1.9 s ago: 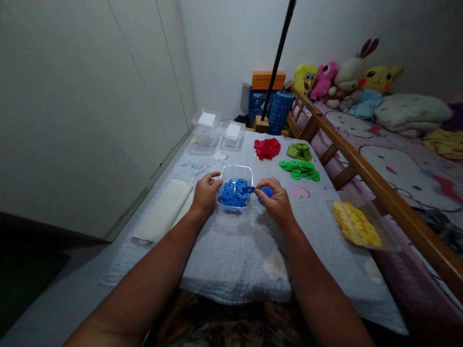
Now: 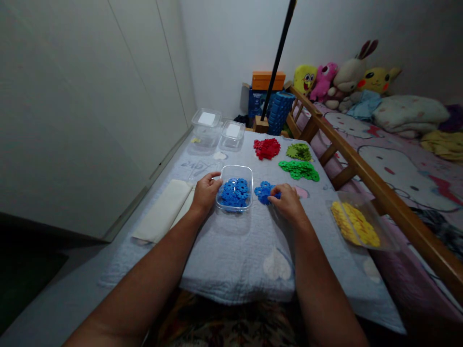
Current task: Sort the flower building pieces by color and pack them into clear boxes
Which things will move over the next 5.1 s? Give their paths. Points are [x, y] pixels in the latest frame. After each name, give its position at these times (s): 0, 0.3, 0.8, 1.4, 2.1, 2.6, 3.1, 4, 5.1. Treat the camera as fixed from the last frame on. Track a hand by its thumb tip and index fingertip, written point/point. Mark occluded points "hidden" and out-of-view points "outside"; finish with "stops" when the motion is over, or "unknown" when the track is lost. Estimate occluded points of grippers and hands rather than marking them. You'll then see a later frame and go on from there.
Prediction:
blue flower piece: [263, 198] [264, 187] [242, 193] [240, 193] [240, 193] [240, 193] hidden hidden hidden
blue flower piece: hidden hidden hidden hidden [261, 197] [260, 181] [242, 187] [244, 187] hidden
right hand: [269, 197]/[271, 197] [269, 187]/[271, 189] [248, 190]/[248, 191] [262, 183]/[259, 183] [264, 195]/[263, 194] [266, 183]/[266, 184] [250, 187]/[247, 187] [272, 186]/[267, 189] [273, 196]/[272, 192]

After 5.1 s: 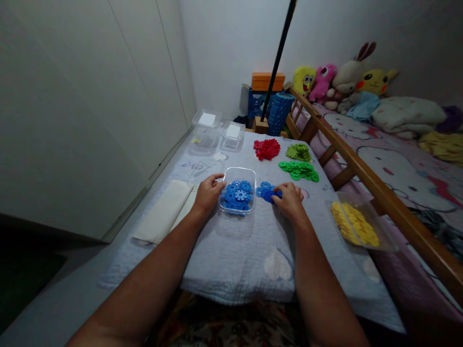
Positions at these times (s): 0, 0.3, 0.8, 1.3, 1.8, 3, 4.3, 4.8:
blue flower piece: [268, 196] [268, 195] [253, 185] [241, 193] [242, 194] hidden hidden hidden
blue flower piece: hidden hidden hidden hidden [265, 194] [263, 193] [240, 194] [240, 194]
right hand: [274, 196]/[272, 192] [275, 193]/[272, 192] [261, 187]/[260, 187] [248, 192]/[246, 192] [270, 183]/[266, 184] [268, 192]/[267, 192] [245, 194]/[242, 195] [249, 190]/[244, 189]

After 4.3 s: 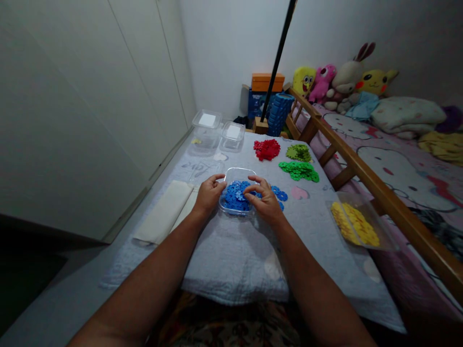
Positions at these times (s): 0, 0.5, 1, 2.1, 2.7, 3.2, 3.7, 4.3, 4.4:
blue flower piece: hidden hidden [267, 195] [259, 183] [238, 190] [238, 192] hidden hidden hidden
blue flower piece: hidden hidden hidden hidden [282, 196] [282, 196] [282, 195] [284, 186] [279, 182]
right hand: [245, 194]/[243, 195] [250, 190]/[244, 189] [271, 191]/[270, 187] [266, 184]/[265, 184] [245, 189]/[241, 190] [267, 181]/[263, 182] [283, 197]/[282, 192] [289, 183]/[290, 183] [285, 182]/[286, 182]

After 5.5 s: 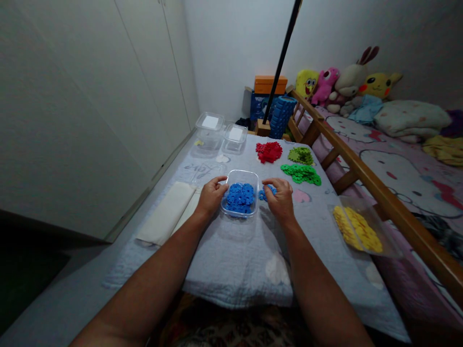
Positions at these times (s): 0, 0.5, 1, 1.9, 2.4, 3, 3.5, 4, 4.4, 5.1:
blue flower piece: [276, 193] [276, 193] [276, 193] [278, 193] [246, 196] [240, 201] [240, 201] [240, 201] [240, 201] hidden
blue flower piece: [268, 197] [268, 197] [268, 197] [268, 197] [268, 197] [268, 197] [268, 197] [268, 194] [257, 185] [240, 200]
right hand: [266, 187]/[261, 185] [278, 197]/[279, 192] [278, 197]/[278, 192] [284, 193]/[283, 193] [253, 194]/[252, 195] [271, 187]/[266, 183] [268, 198]/[271, 196] [273, 193]/[275, 196] [265, 186]/[264, 187] [246, 196]/[242, 197]

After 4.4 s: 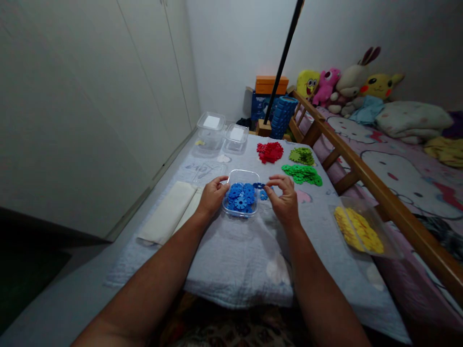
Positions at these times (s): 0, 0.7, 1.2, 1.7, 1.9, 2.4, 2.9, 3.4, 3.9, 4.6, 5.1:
blue flower piece: [259, 185] [241, 200] [241, 201] hidden hidden hidden hidden hidden hidden hidden hidden
blue flower piece: [263, 196] [263, 196] [263, 196] [264, 196] [265, 198] [251, 185] [249, 190] hidden hidden hidden hidden
blue flower piece: [268, 188] [268, 188] [268, 188] [268, 188] [268, 188] [268, 188] [268, 188] [268, 188] [268, 191] [243, 197] [243, 198]
right hand: [266, 186]/[265, 187] [248, 196]/[244, 197] [272, 191]/[271, 186] [264, 199]/[263, 192] [268, 196]/[267, 195] [259, 186]/[257, 187] [260, 187]/[255, 185] [271, 190]/[271, 185] [273, 190]/[272, 189] [248, 198]/[245, 199] [267, 189]/[264, 188]

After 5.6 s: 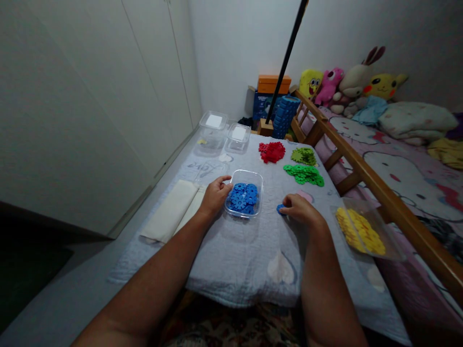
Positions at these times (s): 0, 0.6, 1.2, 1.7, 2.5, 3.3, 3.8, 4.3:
clear plastic lid: [210, 174] [210, 174] [210, 174] [210, 174] [211, 175] [218, 179] [237, 183] [249, 188]
blue flower piece: [281, 208] [271, 189] [253, 191] [253, 192] hidden hidden hidden hidden
left hand: [233, 185]/[233, 179] [234, 185]/[234, 179] [237, 186]/[236, 181] [232, 182]/[233, 178] [220, 189]/[219, 188] [223, 182]/[224, 181] [239, 188]/[240, 188] [261, 211]/[259, 214]
right hand: [281, 210]/[284, 208] [275, 186]/[275, 186] [260, 188]/[256, 187] [270, 187]/[267, 187] [270, 190]/[267, 189] [271, 187]/[269, 187] [272, 187]/[270, 186] [266, 187]/[268, 181]

